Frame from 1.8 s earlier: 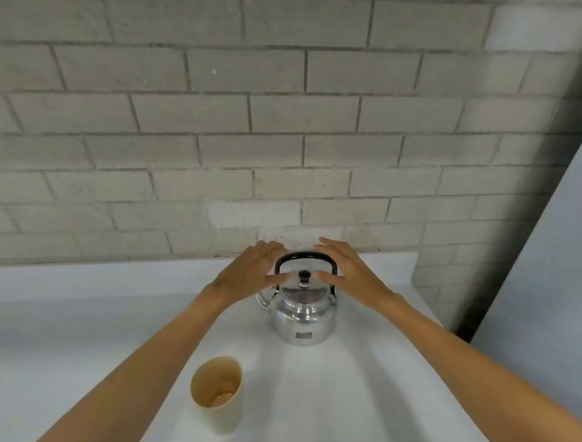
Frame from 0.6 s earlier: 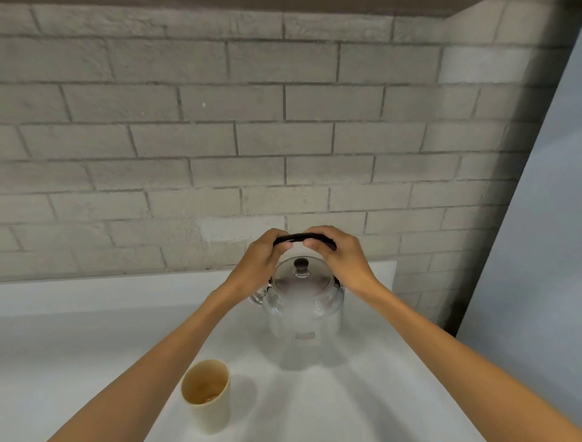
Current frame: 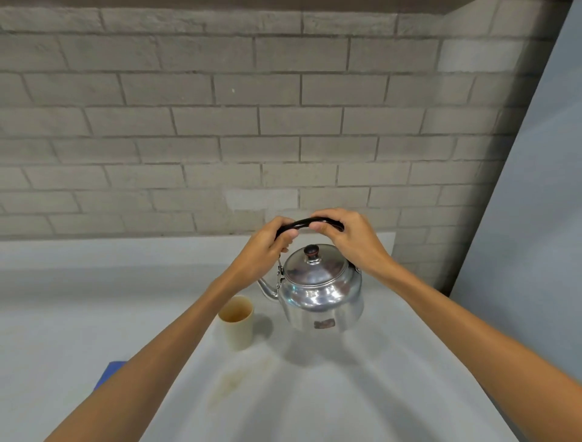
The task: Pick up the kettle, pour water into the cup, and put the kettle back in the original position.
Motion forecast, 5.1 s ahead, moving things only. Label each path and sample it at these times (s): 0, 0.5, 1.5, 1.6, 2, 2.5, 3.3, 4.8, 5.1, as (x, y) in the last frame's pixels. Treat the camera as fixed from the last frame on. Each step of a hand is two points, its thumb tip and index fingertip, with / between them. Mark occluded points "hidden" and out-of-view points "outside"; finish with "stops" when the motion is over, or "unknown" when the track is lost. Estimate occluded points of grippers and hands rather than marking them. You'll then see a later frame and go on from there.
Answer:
silver kettle with black handle: (319, 290) (317, 319) (306, 306) (308, 305) (312, 300) (316, 300) (320, 297) (307, 307) (305, 295)
left hand: (294, 228)/(298, 226) (260, 317)/(246, 273) (243, 335)/(233, 302) (243, 336)/(233, 302) (242, 336)/(233, 302) (243, 337)/(233, 302) (243, 337)/(233, 302) (243, 341)/(229, 298) (235, 282)/(221, 251)
right hand: (312, 223)/(306, 217) (299, 257)/(295, 252) (279, 251)/(275, 246) (279, 250)/(275, 246) (282, 244)/(278, 239) (284, 243)/(280, 240) (282, 241)/(279, 239) (299, 241)/(294, 235) (312, 229)/(304, 225)

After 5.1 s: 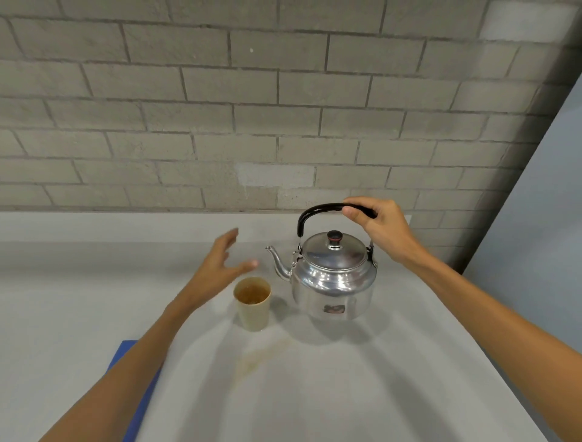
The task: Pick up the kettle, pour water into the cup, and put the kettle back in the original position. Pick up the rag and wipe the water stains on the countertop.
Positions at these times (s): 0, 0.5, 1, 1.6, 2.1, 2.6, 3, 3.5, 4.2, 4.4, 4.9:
silver kettle with black handle: (334, 278) (319, 280) (310, 265) (307, 253) stops
folded blue rag: (135, 383) (135, 383) (135, 383) (135, 383) (135, 383) (135, 383) (135, 383) (143, 381) (161, 379) (198, 368) (240, 389)
left hand: (258, 262)/(240, 229) (320, 219)/(324, 217) (308, 212)/(310, 220) (305, 206)/(306, 212) (298, 204)/(303, 203) (253, 267)/(261, 260) (177, 362)/(186, 344) (109, 428)/(93, 404) (126, 422)/(115, 419) (167, 417)/(162, 409) (222, 425)/(217, 435)
right hand: (343, 208)/(336, 204) (331, 225)/(326, 221) (317, 218)/(312, 215) (314, 211)/(311, 206) (330, 201)/(328, 195) (275, 274)/(270, 271) (208, 352)/(202, 350) (154, 359)/(173, 334) (166, 341)/(171, 336) (202, 329)/(206, 325) (249, 355)/(253, 338)

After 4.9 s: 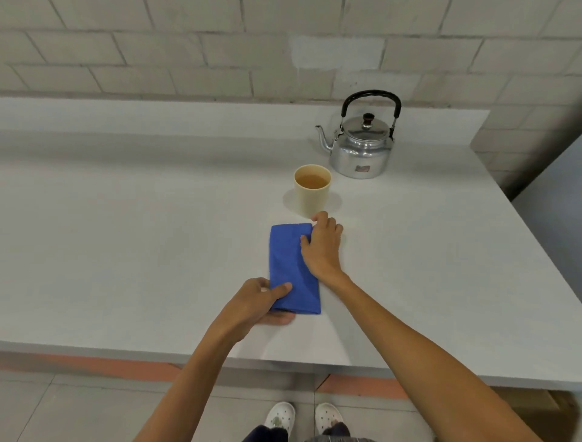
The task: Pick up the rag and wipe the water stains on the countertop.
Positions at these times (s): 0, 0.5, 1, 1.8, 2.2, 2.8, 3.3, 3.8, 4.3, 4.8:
folded blue rag: (294, 268) (292, 281) (332, 264) (362, 260) (349, 293) (360, 258) (364, 291) (267, 272) (262, 272) (214, 267)
left hand: (292, 282)/(286, 290) (253, 240)/(254, 226) (269, 251)/(266, 232) (269, 252)/(267, 233) (269, 253)/(267, 233) (271, 252)/(268, 232) (270, 252)/(267, 233) (227, 268)/(230, 251) (244, 290)/(229, 274) (196, 281)/(174, 253)
right hand: (308, 236)/(311, 222) (270, 261)/(272, 238) (313, 246)/(315, 225) (344, 241)/(346, 221) (332, 273)/(330, 248) (343, 241)/(343, 219) (348, 272)/(343, 246) (246, 243)/(254, 229) (250, 228)/(251, 225) (212, 222)/(201, 212)

